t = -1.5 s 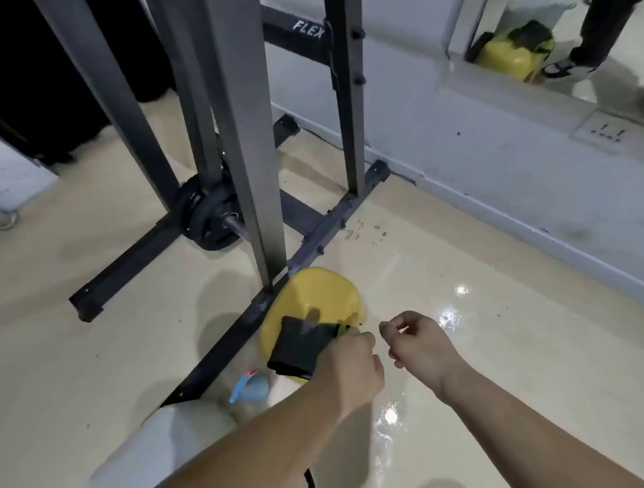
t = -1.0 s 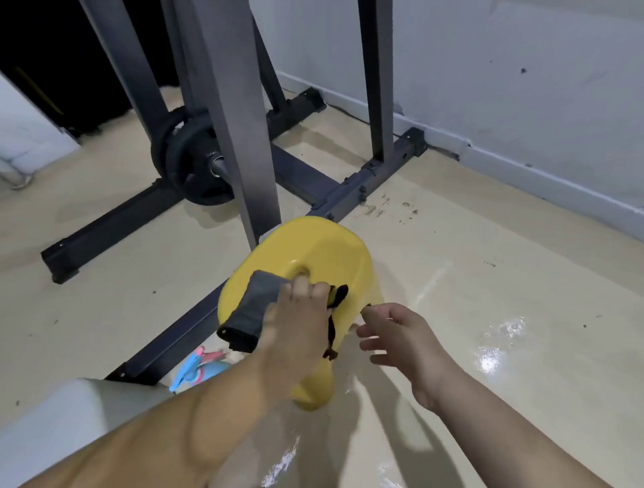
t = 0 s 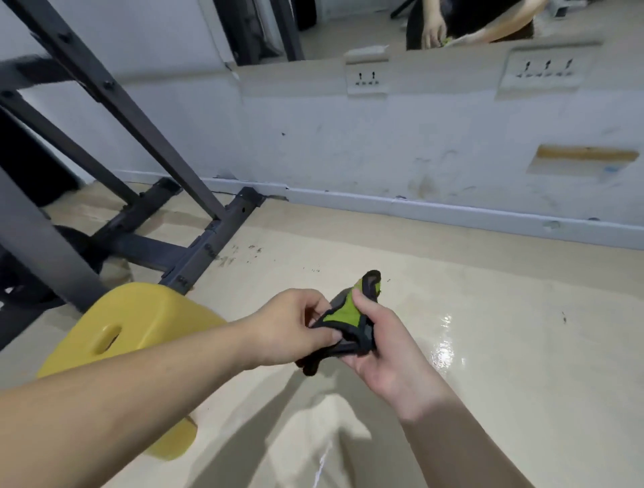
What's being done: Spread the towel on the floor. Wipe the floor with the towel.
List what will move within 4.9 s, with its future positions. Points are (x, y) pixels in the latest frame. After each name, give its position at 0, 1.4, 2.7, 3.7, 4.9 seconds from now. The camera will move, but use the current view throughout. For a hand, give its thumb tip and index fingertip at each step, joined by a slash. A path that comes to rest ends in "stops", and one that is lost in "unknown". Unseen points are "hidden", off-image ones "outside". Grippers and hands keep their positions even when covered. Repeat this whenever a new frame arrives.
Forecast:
gray and green towel: (345, 322) (351, 351) (350, 272) (314, 309) (287, 286)
left hand: (335, 334)/(327, 327) (346, 333)/(341, 330) (368, 281)/(364, 260) (317, 330)/(328, 308) (291, 302)/(298, 281)
right hand: (349, 288)/(333, 307) (388, 353)/(382, 355) (387, 315)/(408, 300) (346, 296)/(356, 271) (328, 280)/(340, 253)

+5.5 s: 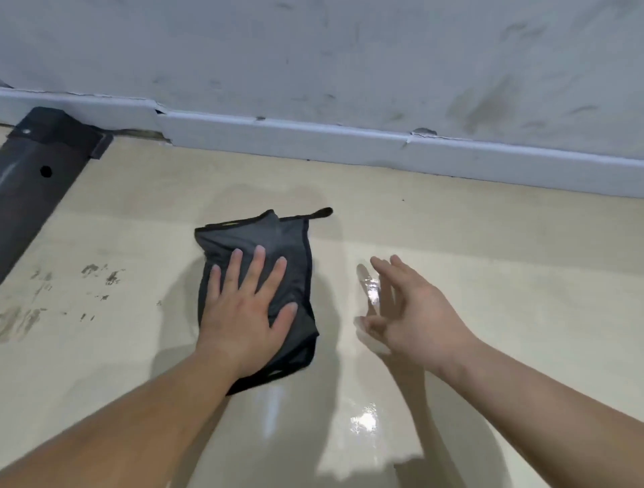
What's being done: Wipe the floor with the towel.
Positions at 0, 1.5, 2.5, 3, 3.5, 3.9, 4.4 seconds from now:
gray and green towel: (259, 297) (467, 304) (356, 335) (355, 337) (586, 424) (629, 435) (608, 294)
left hand: (291, 300)/(277, 256) (490, 332)/(491, 298) (383, 364)/(376, 317) (387, 357)/(375, 313) outside/(615, 385) (589, 386)/(570, 377) (599, 472)/(533, 353)
right hand: (366, 320)/(374, 253) (488, 399)/(546, 332) (489, 440)/(511, 350) (490, 440)/(519, 355) outside (607, 475)/(575, 396) (572, 306)/(559, 255)

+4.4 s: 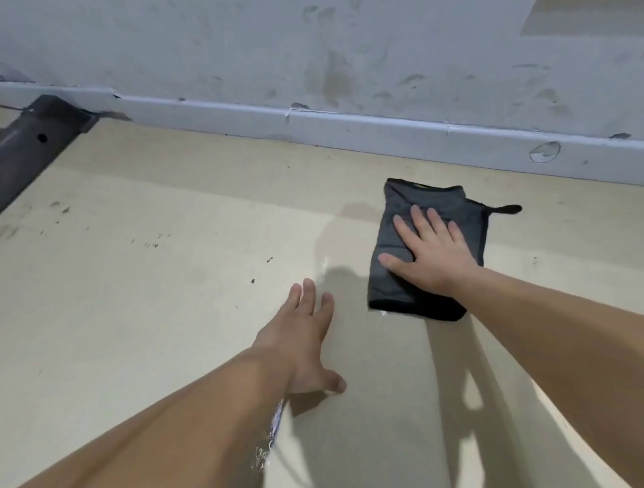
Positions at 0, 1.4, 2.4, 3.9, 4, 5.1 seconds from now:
gray and green towel: (428, 250) (541, 421) (539, 342) (634, 342) outside outside
left hand: (345, 384)/(330, 287) (435, 383)/(457, 288) (424, 383)/(433, 294) (528, 433)/(503, 317) (552, 426)/(539, 301) (602, 379)/outside
right hand: (382, 254)/(399, 214) (507, 432)/(506, 372) (488, 364)/(487, 315) (581, 339)/(603, 285) (614, 311)/(640, 264) outside

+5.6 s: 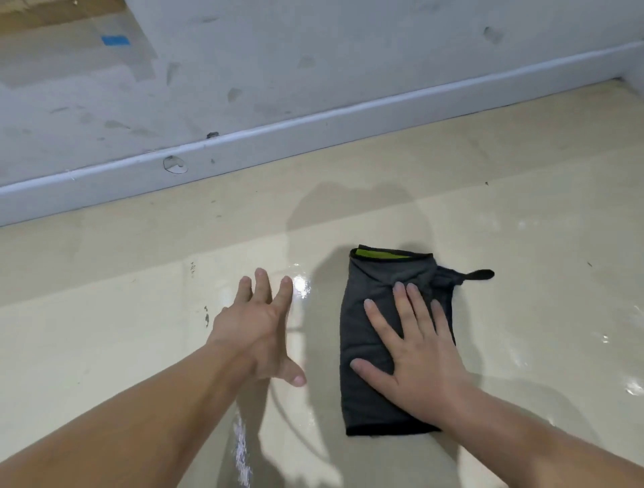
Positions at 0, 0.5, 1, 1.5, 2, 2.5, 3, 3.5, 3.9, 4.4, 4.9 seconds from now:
gray and green towel: (396, 342) (379, 201) (382, 307) (340, 431) (338, 440) (366, 401) (515, 248) (510, 190) (581, 201) (627, 284) outside
left hand: (304, 387)/(288, 276) (301, 379)/(288, 269) (305, 380)/(278, 272) (255, 430)/(266, 376) (343, 456)/(341, 398) (365, 418)/(349, 345) (446, 302)/(419, 264) (474, 310)/(424, 228) (470, 312)/(422, 228) (541, 319)/(528, 245) (573, 308)/(517, 205)
right hand: (357, 357)/(372, 306) (346, 207)/(362, 177) (344, 318)/(372, 279) (332, 460)/(337, 375) outside/(390, 442) (364, 402)/(364, 330) (501, 250)/(531, 209) (471, 194)/(485, 161) (536, 198)/(564, 177) (595, 292)/(600, 245) (622, 173)/outside

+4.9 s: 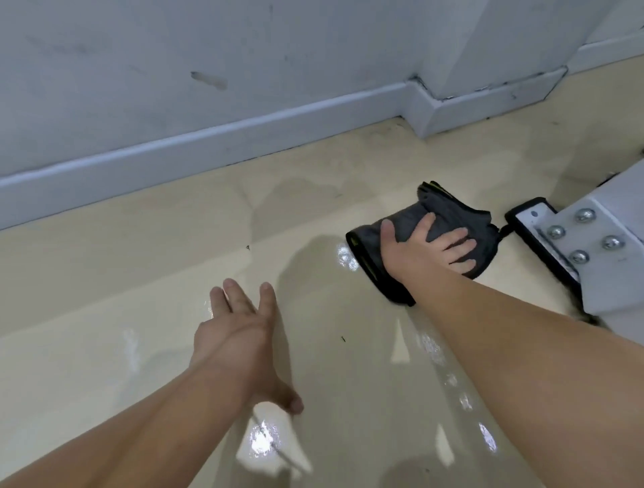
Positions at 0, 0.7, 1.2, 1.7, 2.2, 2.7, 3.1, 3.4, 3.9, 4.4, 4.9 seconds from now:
gray and green towel: (426, 244) (274, 335) outside outside outside outside (403, 486) outside (533, 397) outside (481, 352)
left hand: (307, 409)/(266, 276) (177, 401)/(180, 384) outside outside outside outside outside outside/(263, 475) outside/(275, 452) outside outside/(263, 439)
right hand: (384, 223)/(429, 215) (215, 368)/(244, 305) outside outside outside outside outside/(414, 428) outside/(412, 479) (486, 387)/(530, 354) outside (436, 351)/(478, 317)

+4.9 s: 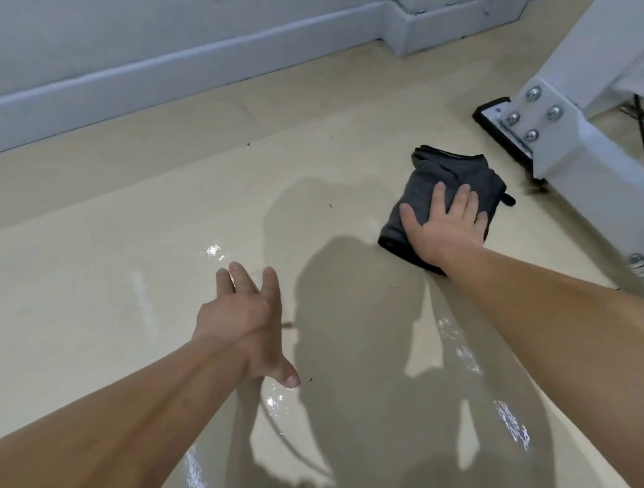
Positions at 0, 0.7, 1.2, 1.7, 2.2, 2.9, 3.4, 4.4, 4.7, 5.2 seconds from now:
gray and green towel: (443, 209) (354, 334) (611, 438) (386, 383) (200, 356) (223, 472) (74, 428) outside outside outside
left hand: (300, 387)/(268, 267) (308, 433)/(307, 340) (428, 467)/(428, 376) (290, 418)/(298, 378) (104, 428)/(123, 368) (271, 479)/(264, 410) (102, 435)/(108, 365) outside outside outside
right hand: (405, 208)/(442, 187) (326, 366)/(350, 306) (552, 423)/(617, 417) (332, 393)/(384, 356) (147, 401)/(187, 332) (318, 379)/(317, 355) (205, 422)/(208, 371) outside outside outside

